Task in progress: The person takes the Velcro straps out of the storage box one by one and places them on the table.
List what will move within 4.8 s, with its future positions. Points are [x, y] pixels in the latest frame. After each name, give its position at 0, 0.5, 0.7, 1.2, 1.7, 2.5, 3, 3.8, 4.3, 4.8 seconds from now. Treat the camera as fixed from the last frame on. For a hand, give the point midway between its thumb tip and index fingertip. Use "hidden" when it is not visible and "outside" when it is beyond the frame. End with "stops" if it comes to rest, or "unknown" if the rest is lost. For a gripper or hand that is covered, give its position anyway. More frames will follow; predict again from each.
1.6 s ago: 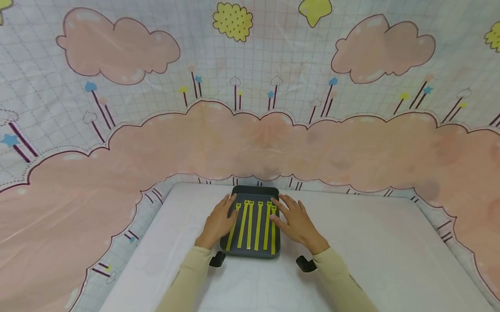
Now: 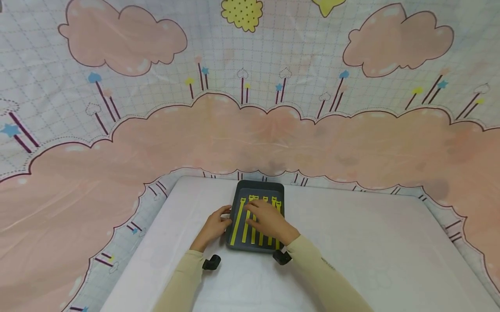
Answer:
yellow Velcro strap: [237, 221] [237, 221] [237, 221] [237, 221] [237, 221] [237, 222] [237, 222] [238, 212] [246, 208] [255, 202]
right hand: [239, 215] [234, 214] [233, 214] [231, 218] [230, 219] [230, 219] [230, 217] [234, 209] [242, 207] [252, 203]

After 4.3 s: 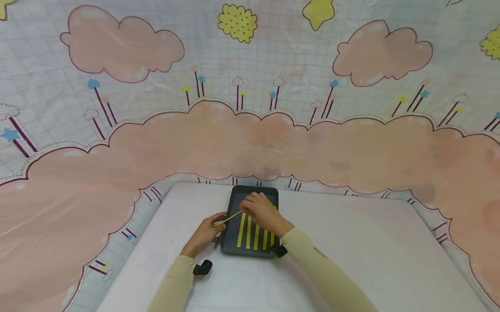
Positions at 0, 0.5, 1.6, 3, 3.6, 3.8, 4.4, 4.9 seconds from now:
yellow Velcro strap: [241, 211] [250, 205] [284, 199] [286, 213] [285, 214] [284, 215] [286, 218] [285, 220]
right hand: [237, 210] [247, 207] [278, 199] [281, 212] stops

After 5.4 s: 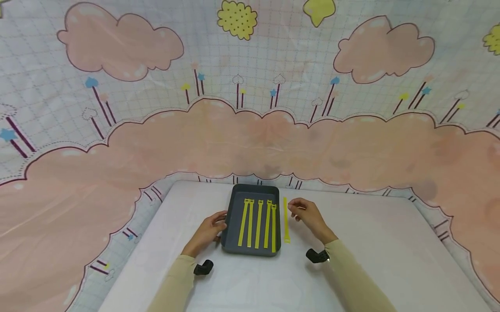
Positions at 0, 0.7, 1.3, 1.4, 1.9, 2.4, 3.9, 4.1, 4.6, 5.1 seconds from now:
right hand: [283, 206] [269, 210] [254, 211] [251, 211] [242, 210] [237, 212] [235, 219] [234, 220] [231, 220] [230, 217]

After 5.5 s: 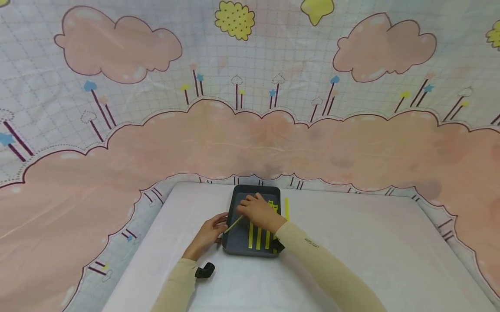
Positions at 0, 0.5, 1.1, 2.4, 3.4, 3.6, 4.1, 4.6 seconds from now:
yellow Velcro strap: [243, 215] [253, 206] [264, 198] [294, 198] [302, 209] [301, 211] [300, 214] [298, 215]
right hand: [236, 214] [245, 205] [256, 198] [287, 195] [297, 206] [296, 209] [295, 212] [293, 213]

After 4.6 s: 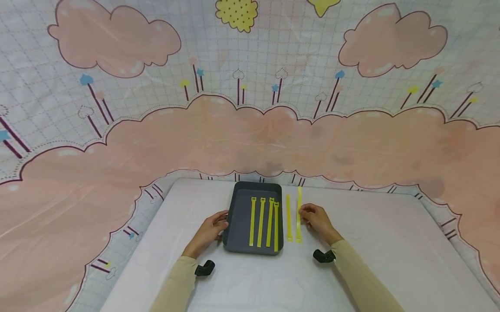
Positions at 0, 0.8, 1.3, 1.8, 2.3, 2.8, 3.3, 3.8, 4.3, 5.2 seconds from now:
right hand: [295, 211] [294, 211] [295, 209] [298, 207] [295, 206] [288, 207] [281, 209] [271, 212] [260, 217] [248, 220]

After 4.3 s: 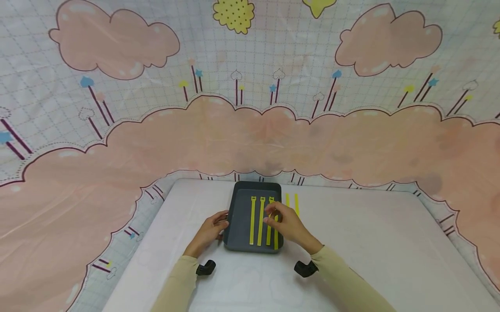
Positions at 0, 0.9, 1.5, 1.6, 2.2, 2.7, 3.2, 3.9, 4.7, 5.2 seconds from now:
yellow Velcro strap: [252, 221] [252, 221] [252, 221] [252, 221] [252, 221] [252, 221] [250, 222] [247, 215] [255, 211] [260, 211]
right hand: [259, 216] [248, 219] [245, 216] [244, 216] [242, 217] [243, 218] [240, 218] [240, 214] [246, 209] [254, 212]

